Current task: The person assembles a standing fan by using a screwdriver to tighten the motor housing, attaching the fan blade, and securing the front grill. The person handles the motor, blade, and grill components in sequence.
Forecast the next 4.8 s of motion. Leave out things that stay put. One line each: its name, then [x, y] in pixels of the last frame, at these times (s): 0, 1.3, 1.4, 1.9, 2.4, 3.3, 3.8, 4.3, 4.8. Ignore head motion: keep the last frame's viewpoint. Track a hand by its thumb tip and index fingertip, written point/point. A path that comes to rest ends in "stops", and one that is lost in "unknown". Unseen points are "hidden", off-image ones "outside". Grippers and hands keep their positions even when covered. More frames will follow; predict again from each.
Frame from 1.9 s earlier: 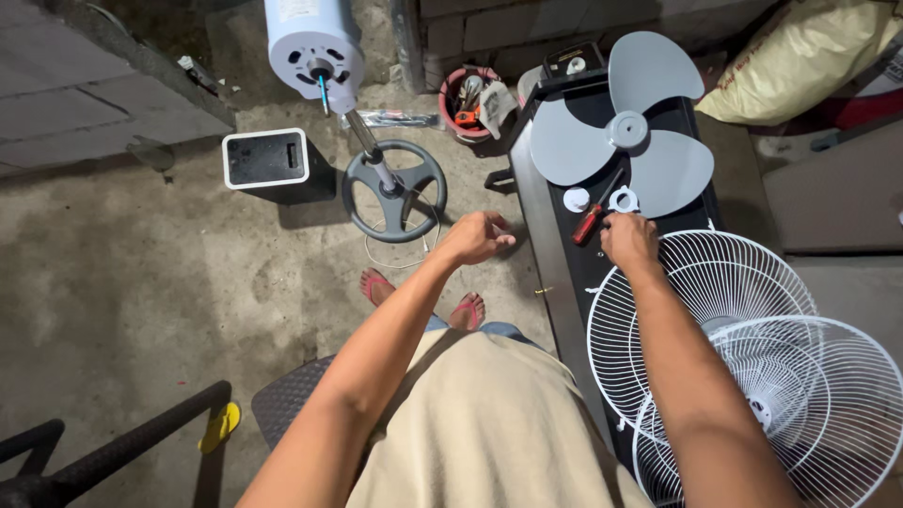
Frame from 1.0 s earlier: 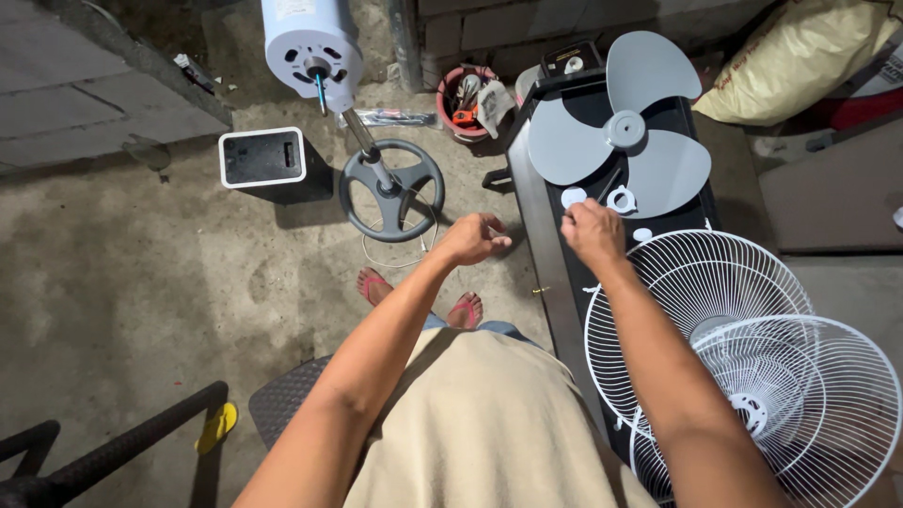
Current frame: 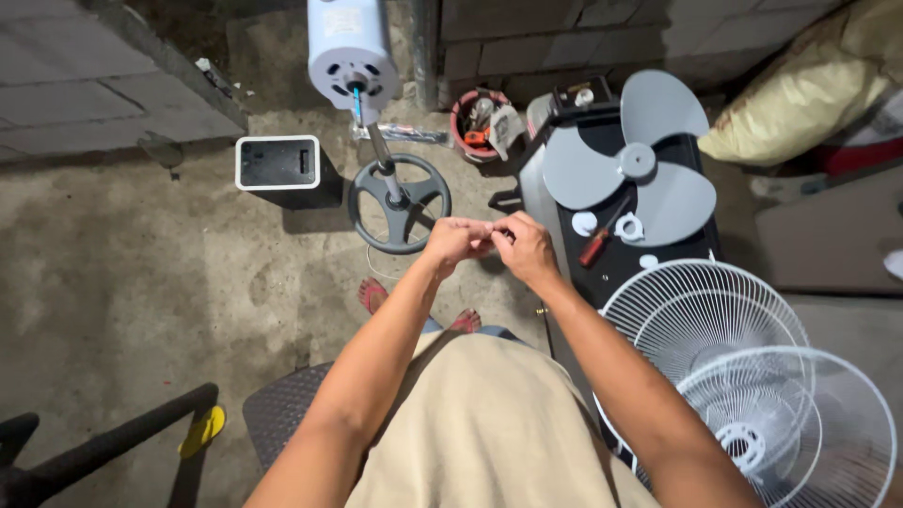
red-handled screwdriver: [605, 231] [605, 231] [605, 231] [605, 231] [605, 231] [616, 233] [447, 198] [418, 203] [424, 204]
left hand: [488, 228]/[492, 230] [335, 155]/[342, 170] [348, 163]/[350, 178] [385, 180]/[390, 184] [447, 181]/[450, 189] [417, 168]/[423, 174] [400, 148]/[407, 154] [385, 155]/[392, 157] [391, 148]/[400, 153]
right hand: [495, 232]/[496, 228] [351, 166]/[358, 162] [348, 173]/[353, 168] [375, 183]/[381, 176] [556, 201]/[568, 205] [599, 240]/[634, 230] [453, 217]/[454, 202] [419, 218]/[424, 203] [423, 215]/[419, 206]

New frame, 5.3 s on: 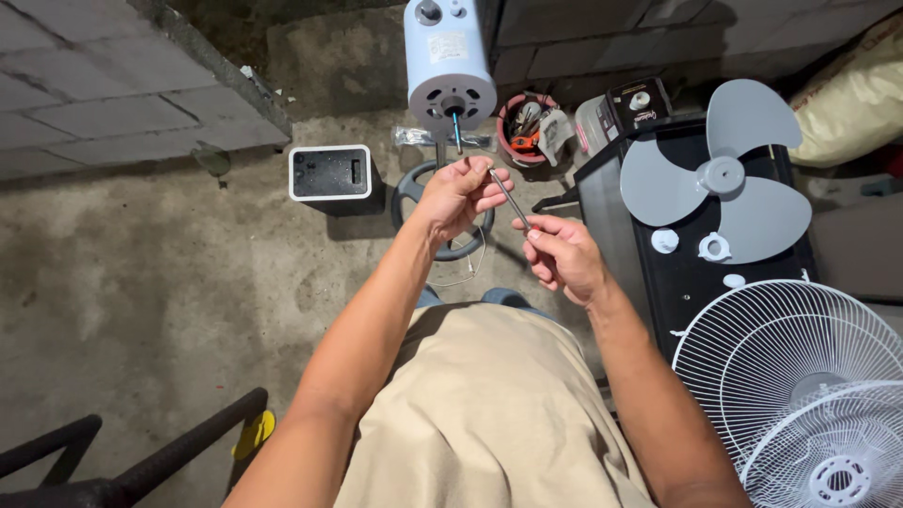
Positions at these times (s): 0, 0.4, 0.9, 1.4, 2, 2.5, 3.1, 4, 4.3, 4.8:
red-handled screwdriver: [526, 226] [527, 224] [499, 185] [490, 175] [490, 170] [492, 170] [490, 169] [484, 169] stops
small metal screw: [491, 169] [492, 163] [479, 124] [476, 114] hidden hidden hidden hidden hidden hidden
left hand: [480, 161]/[488, 165] [484, 157]/[494, 160] [468, 122]/[486, 124] [468, 118]/[484, 118] [470, 115]/[486, 116] [459, 148]/[462, 146] [439, 62]/[383, 95] [435, 58]/[427, 87] [438, 61]/[448, 80] [438, 62]/[446, 82]
right hand: [532, 234]/[516, 226] [537, 225]/[529, 228] [498, 187]/[500, 192] [489, 178]/[490, 181] [490, 171]/[489, 177] [486, 173]/[493, 174] [487, 176]/[492, 175] [491, 170]/[483, 178] [491, 171]/[483, 179] [491, 168]/[474, 182]

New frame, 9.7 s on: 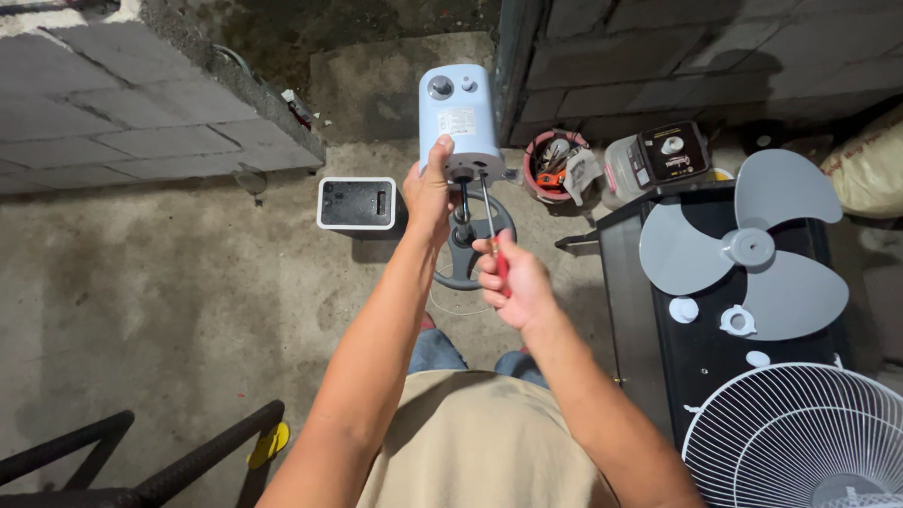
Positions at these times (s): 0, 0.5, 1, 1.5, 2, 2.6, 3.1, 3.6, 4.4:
left hand: [444, 139]/[454, 158] [442, 140]/[450, 160] [508, 77]/[455, 34] [497, 110]/[459, 54] [495, 108]/[449, 62] [494, 121]/[454, 60] [494, 139]/[455, 65] [490, 143]/[455, 70] [484, 145]/[451, 74]
right hand: [504, 231]/[481, 246] [501, 231]/[484, 243] [499, 233]/[496, 235] [498, 220]/[482, 236] [506, 223]/[494, 232] [503, 224]/[492, 238] [516, 223]/[500, 236] [515, 226]/[500, 241] [501, 229]/[500, 231]

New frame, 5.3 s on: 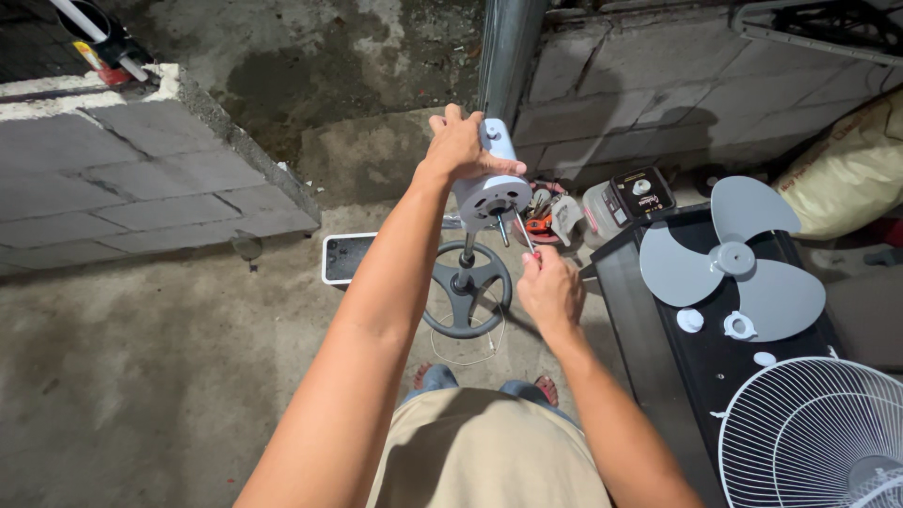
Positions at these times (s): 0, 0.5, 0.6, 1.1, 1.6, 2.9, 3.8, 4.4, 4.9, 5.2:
round vented motor cover plate: [495, 202] [496, 201] [495, 203] [496, 204] [495, 205] [495, 206] [494, 204] [506, 190] stops
left hand: [518, 179]/[480, 124] [517, 178]/[480, 123] [516, 180]/[479, 123] [517, 180]/[479, 125] [515, 182]/[479, 127] [511, 182]/[477, 129] [511, 179]/[477, 126] [511, 194]/[520, 168] stops
right hand: [527, 254]/[527, 260] [530, 251]/[523, 253] [534, 247]/[519, 255] [539, 246]/[525, 259] [537, 248]/[529, 261] [531, 253]/[524, 264] [542, 244]/[526, 255] [534, 249]/[536, 237] stops

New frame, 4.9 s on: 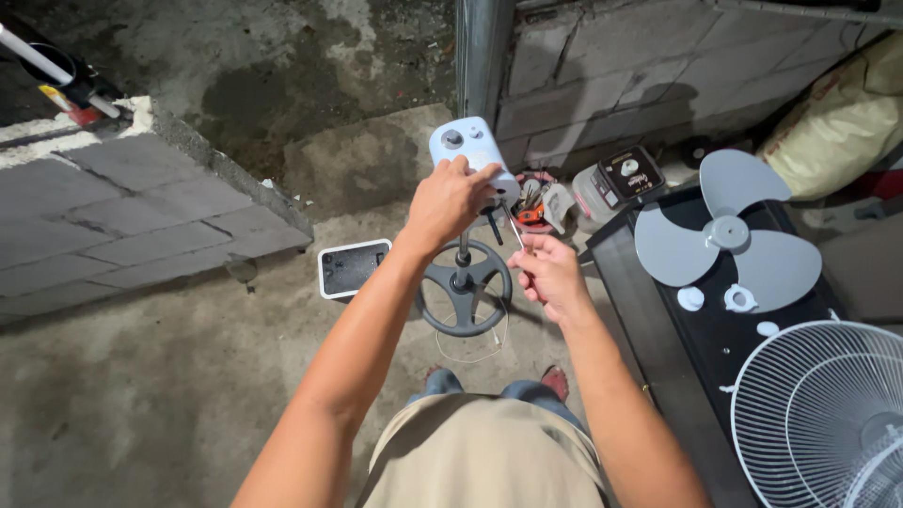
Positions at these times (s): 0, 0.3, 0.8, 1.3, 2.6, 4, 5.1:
red-handled screwdriver: [526, 254] [527, 252] [522, 251] [517, 239] [527, 188] [556, 253] [559, 263]
round vented motor cover plate: [488, 193] [489, 195] [491, 197] [480, 189] [480, 211] [510, 269] [508, 275]
left hand: [492, 193]/[500, 165] [487, 192]/[496, 167] [483, 194]/[492, 162] [466, 190]/[473, 165] [452, 214]/[443, 202] [475, 292]/[477, 284] [477, 298]/[480, 299]
right hand: [517, 253]/[518, 243] [517, 254]/[515, 239] [513, 248]/[514, 231] [515, 250]/[514, 235] [505, 209]/[510, 193] [531, 263]/[544, 251] [528, 270]/[545, 262]

